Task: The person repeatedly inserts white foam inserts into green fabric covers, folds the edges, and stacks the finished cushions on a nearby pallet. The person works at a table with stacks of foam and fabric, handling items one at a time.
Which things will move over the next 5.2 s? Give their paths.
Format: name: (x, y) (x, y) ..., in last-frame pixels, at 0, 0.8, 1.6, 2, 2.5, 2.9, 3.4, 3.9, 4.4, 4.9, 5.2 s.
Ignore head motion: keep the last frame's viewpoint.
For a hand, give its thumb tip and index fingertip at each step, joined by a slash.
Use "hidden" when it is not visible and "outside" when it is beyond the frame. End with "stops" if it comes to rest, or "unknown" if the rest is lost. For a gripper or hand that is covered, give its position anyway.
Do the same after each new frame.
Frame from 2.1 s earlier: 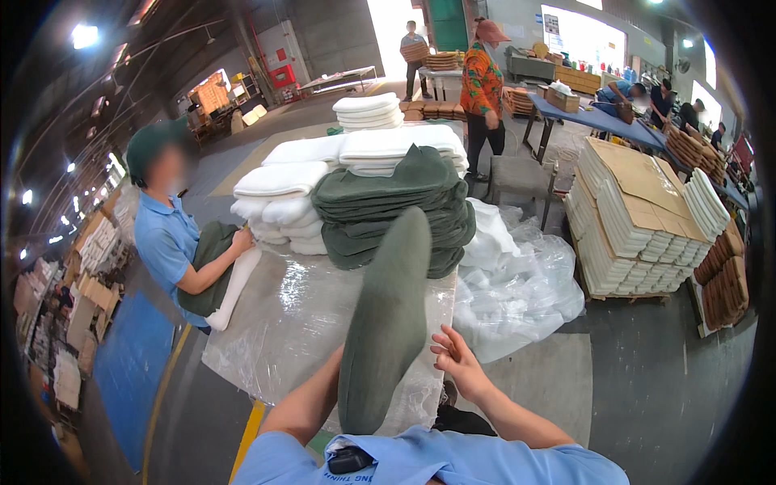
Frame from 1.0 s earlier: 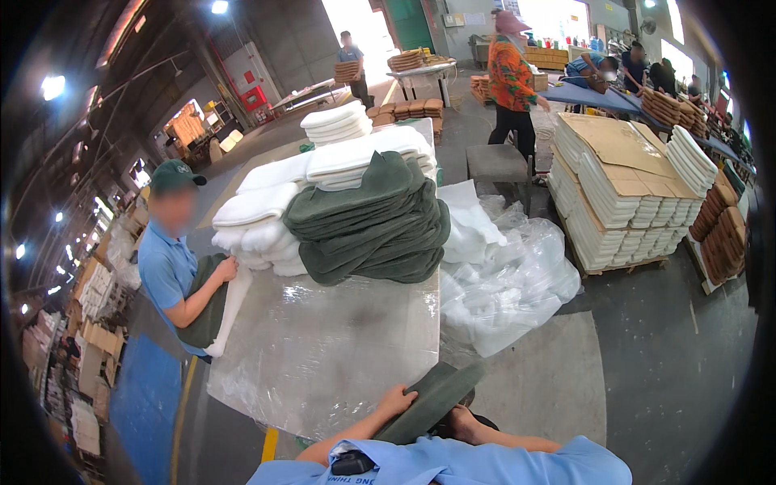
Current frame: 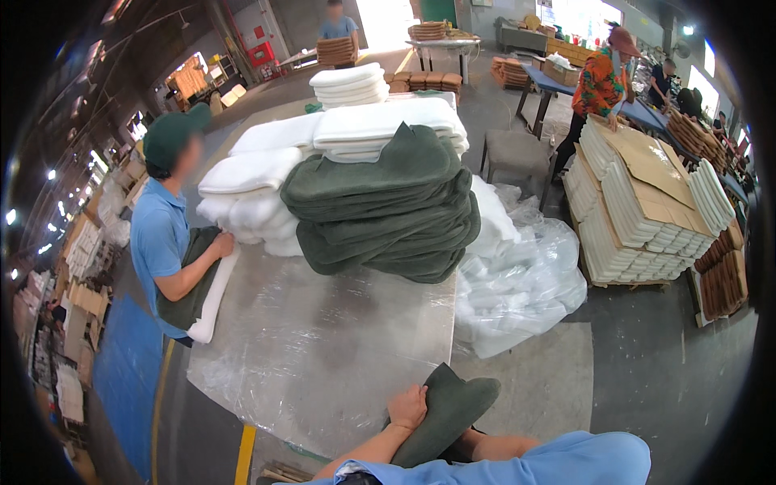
green fabric-covered cushion: (444, 415) (442, 413) (427, 418) (412, 418) (413, 414) (422, 423) (417, 425) (413, 422) (417, 433) (406, 439) (410, 439)
left hand: (428, 385)/(419, 393) (439, 376)/(428, 377) (429, 382)/(417, 385) (391, 425)/(381, 426) (379, 432)/(369, 429) (373, 426)/(370, 432) (366, 425)/(364, 437) (364, 423)/(360, 433) (366, 425)/(362, 432) (388, 465)/(391, 449) (361, 459)/(363, 449)
right hand: (455, 398)/(444, 395) (441, 390)/(432, 388) (428, 392)/(422, 391) (484, 358)/(483, 357) (419, 374)/(424, 376) (422, 376)/(425, 383) (416, 374)/(421, 379) (413, 371)/(416, 377) (419, 373)/(425, 375) (421, 441)/(416, 428) (427, 405)/(424, 393)

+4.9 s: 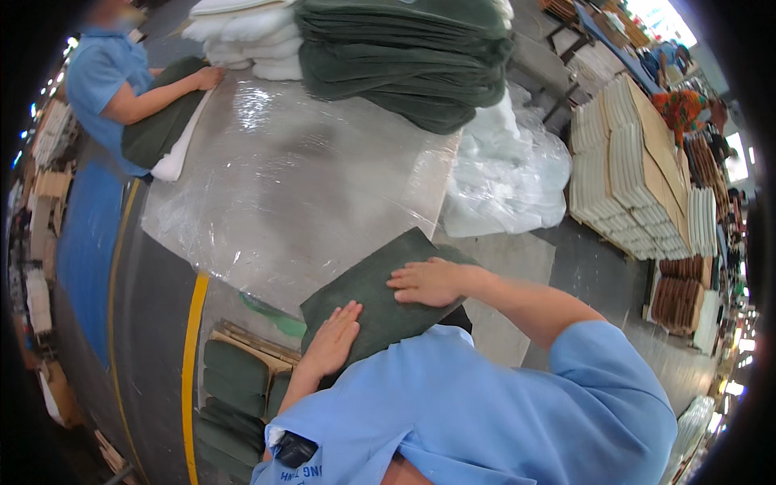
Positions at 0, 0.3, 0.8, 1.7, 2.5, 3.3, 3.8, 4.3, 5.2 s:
green fabric-covered cushion: (380, 298) (378, 301) (390, 264) (369, 287) (395, 310) (383, 291) (387, 298) (366, 236) (366, 239)
left hand: (355, 327)/(359, 308) (323, 316)/(326, 305) (310, 302)/(292, 285) (332, 282)/(328, 284) (343, 279)/(336, 285) (364, 338)/(362, 319) (316, 325)/(304, 319) (326, 283)/(333, 277) (322, 284)/(329, 281)
right hand: (399, 303)/(391, 288) (407, 263)/(403, 250) (498, 219)/(484, 213) (401, 323)/(366, 312) (363, 258)/(364, 254) (391, 323)/(393, 298) (423, 251)/(440, 227) (388, 200)/(401, 164) (394, 207)/(393, 174)

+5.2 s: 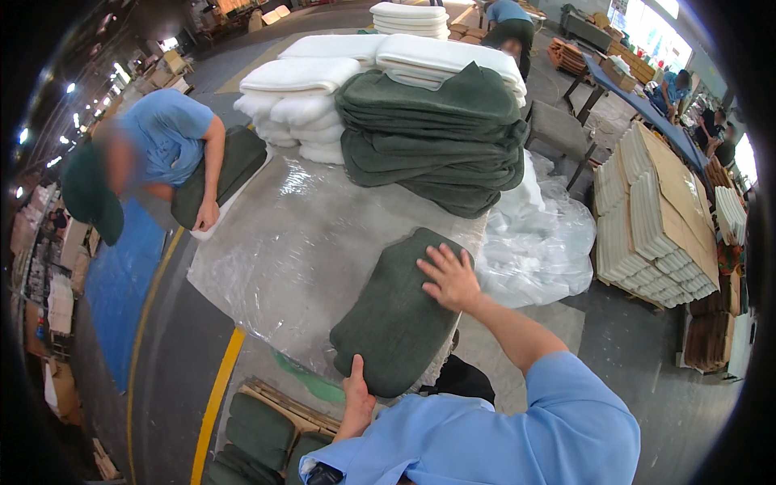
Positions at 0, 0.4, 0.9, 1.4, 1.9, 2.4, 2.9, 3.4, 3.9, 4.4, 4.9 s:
green fabric-covered cushion: (399, 315) (392, 337) (401, 345) (407, 324) (412, 358) (369, 457) (348, 481) (325, 481) outside stops
left hand: (357, 355)/(363, 353) (328, 376)/(311, 365) (327, 359)/(327, 363) (315, 333)/(318, 342) (363, 409)/(348, 403) outside outside outside outside stops
right hand: (424, 287)/(423, 258) (447, 280)/(450, 253) (435, 292)/(448, 299) (432, 259)/(439, 273) (426, 269)/(422, 281) (405, 428)/(326, 421) outside outside/(318, 476) (351, 473)/(353, 457) (333, 484)/(329, 472) outside/(335, 476)

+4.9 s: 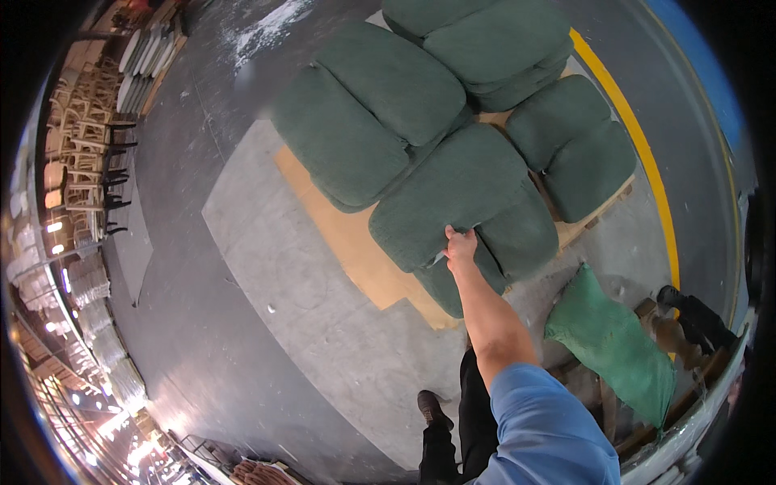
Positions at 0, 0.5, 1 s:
left hand: outside/(383, 477) (358, 476)/(362, 463) (421, 454)/(432, 439)
right hand: (444, 222)/(459, 220) (486, 343)/(500, 330) outside

